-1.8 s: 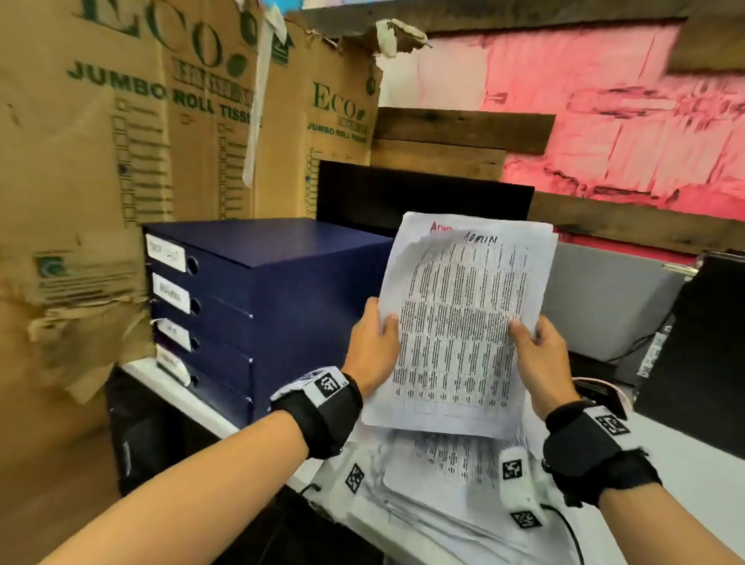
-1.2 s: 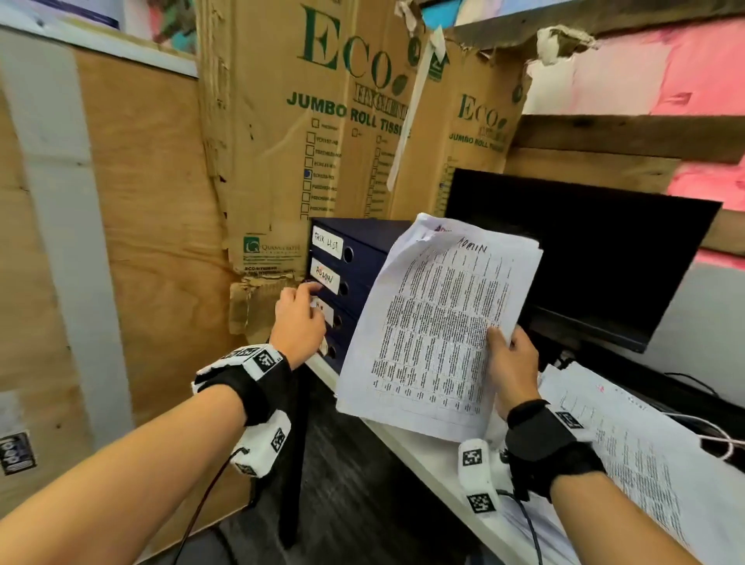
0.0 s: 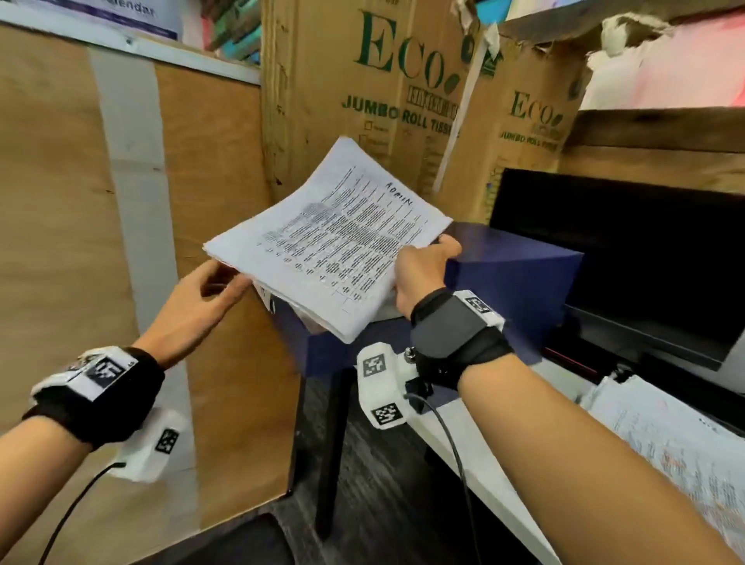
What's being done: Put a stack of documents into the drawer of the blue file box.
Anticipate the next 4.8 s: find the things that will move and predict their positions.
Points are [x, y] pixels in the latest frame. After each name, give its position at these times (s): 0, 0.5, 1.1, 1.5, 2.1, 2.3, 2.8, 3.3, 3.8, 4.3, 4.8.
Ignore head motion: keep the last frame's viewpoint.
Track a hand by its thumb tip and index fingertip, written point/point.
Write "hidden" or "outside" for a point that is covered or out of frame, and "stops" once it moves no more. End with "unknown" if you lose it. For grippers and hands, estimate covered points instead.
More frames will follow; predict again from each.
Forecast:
stack of printed documents marked ADMIN: [332, 237] [295, 282] [365, 278] [370, 298] [384, 296] [384, 296] hidden hidden hidden hidden hidden
blue drawer labelled ADMIN: [312, 335] [312, 335] [312, 335] [312, 335] [363, 310] [373, 305] [404, 291] [393, 292] [393, 292] hidden hidden
stack of documents with printed tables: [681, 460] [681, 460] [681, 460] [681, 460] [681, 460] [681, 460] [681, 460] [681, 460] [681, 460] [681, 460] [686, 446]
left hand: [251, 273]/[254, 267] [232, 247]/[241, 254] [312, 267]/[308, 266] [327, 289]/[313, 293] [283, 267]/[285, 269] [305, 253]/[311, 260] [387, 278]/[383, 291] [501, 278]/[507, 233] [614, 360]/[625, 364] [607, 384]/[608, 377] [613, 390]/[616, 396]
right hand: [404, 255]/[428, 234] [357, 314]/[351, 316] [412, 285]/[407, 292] [418, 270]/[412, 280] [439, 252]/[443, 241] [449, 248]/[444, 245] [467, 249]/[448, 246] [575, 297]/[575, 274] outside [661, 418]/[659, 403] [664, 431]/[661, 410]

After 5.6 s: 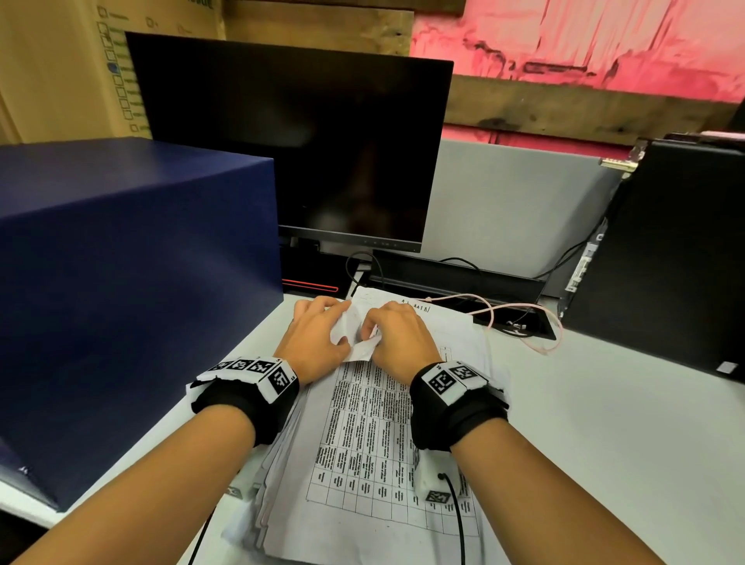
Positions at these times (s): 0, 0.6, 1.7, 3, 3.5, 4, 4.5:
stack of documents with printed tables: [372, 437] [371, 430] [369, 436] [389, 442] [379, 447] stops
left hand: [346, 337]/[348, 298] [355, 324]/[355, 321] [360, 340]/[358, 347] [342, 319]/[339, 315] [342, 317]/[342, 316] [354, 301]/[358, 341] [355, 340]/[358, 340]
right hand: [374, 347]/[363, 339] [354, 362]/[365, 359] [384, 331]/[382, 320] [403, 348]/[395, 325] [399, 361]/[387, 346] [404, 367]/[391, 364] [407, 364]/[394, 355]

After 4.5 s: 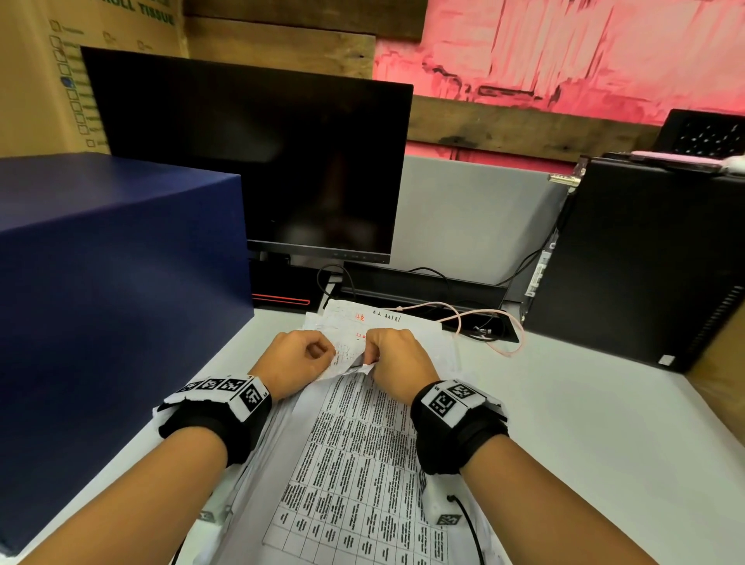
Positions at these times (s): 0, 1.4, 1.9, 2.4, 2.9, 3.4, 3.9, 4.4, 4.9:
stack of documents with printed tables: [352, 460] [351, 457] [351, 454] [354, 434] [382, 308] [387, 297] [389, 306] [373, 306] [179, 300]
left hand: [328, 352]/[331, 352] [340, 348]/[328, 350] [342, 341]/[323, 345] [342, 345]/[344, 338] [318, 226]/[327, 212] [316, 259]/[314, 264] [290, 172]/[329, 191] [280, 255]/[286, 249] outside/[5, 250]
right hand: [379, 374]/[366, 366] [371, 369]/[361, 339] [370, 362]/[357, 355] [375, 322]/[381, 315] [453, 258]/[452, 251] [454, 282]/[460, 275] [463, 282]/[459, 287] [446, 278]/[450, 304] [285, 264]/[282, 291]

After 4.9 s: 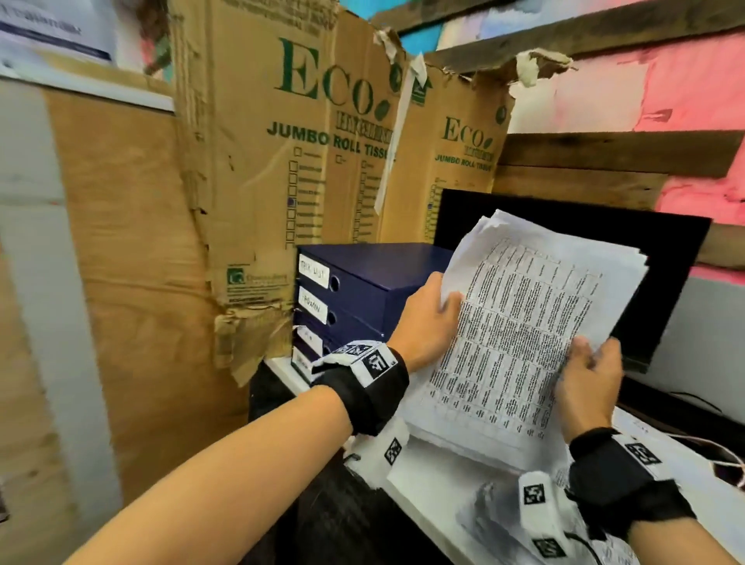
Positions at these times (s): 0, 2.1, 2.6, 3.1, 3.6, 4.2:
stack of documents with printed tables: [518, 338] [342, 334] [330, 354] [326, 346] [260, 319] [215, 405]
blue drawer with white label: [305, 366] hidden hidden [244, 436] [248, 459] [248, 459]
right hand: [581, 337]/[582, 353] [418, 312]/[412, 317] [398, 325]/[394, 326] [395, 312]/[390, 323] [319, 332]/[325, 328] [279, 444]/[254, 450]

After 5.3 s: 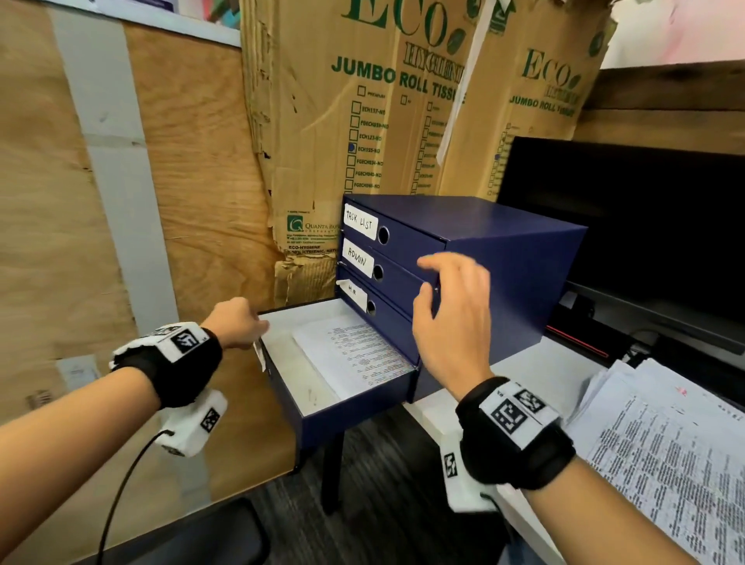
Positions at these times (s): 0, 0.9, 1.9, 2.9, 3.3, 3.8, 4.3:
blue drawer with white label: [332, 370] [381, 342] [409, 321] hidden hidden hidden hidden
left hand: [266, 326]/[261, 339] [357, 338]/[363, 326] [570, 294]/[592, 255] [613, 371]/[617, 363] [597, 376]/[624, 400] [621, 406]/[638, 390] [626, 404]/[632, 384]
right hand: [427, 281]/[423, 254] [429, 249]/[437, 232] [624, 316]/[628, 289] [676, 437]/[683, 429] [701, 442]/[688, 433] [695, 442]/[678, 429] [697, 450]/[672, 434]

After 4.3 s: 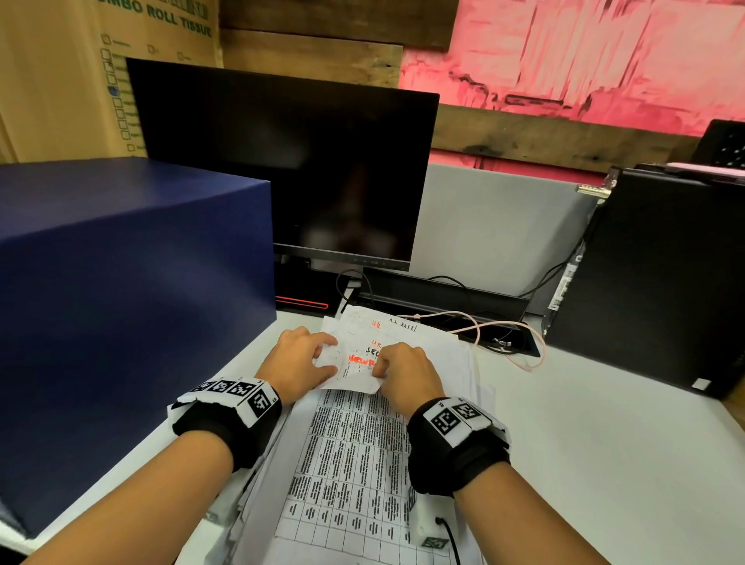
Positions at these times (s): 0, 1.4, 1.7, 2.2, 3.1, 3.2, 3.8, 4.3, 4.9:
left hand: [336, 362]/[338, 338] [344, 364]/[336, 362] [354, 365]/[344, 373] [340, 345]/[347, 349] [320, 334]/[321, 331] [321, 341]/[317, 331] [314, 348]/[316, 336] [318, 342]/[322, 341] [333, 355]/[334, 351]
right hand: [391, 379]/[373, 376] [388, 371]/[374, 373] [390, 370]/[378, 368] [393, 371]/[383, 367] [379, 364]/[377, 353] [380, 364]/[379, 350] [372, 385]/[358, 376] [368, 381]/[361, 377] [371, 373]/[366, 374]

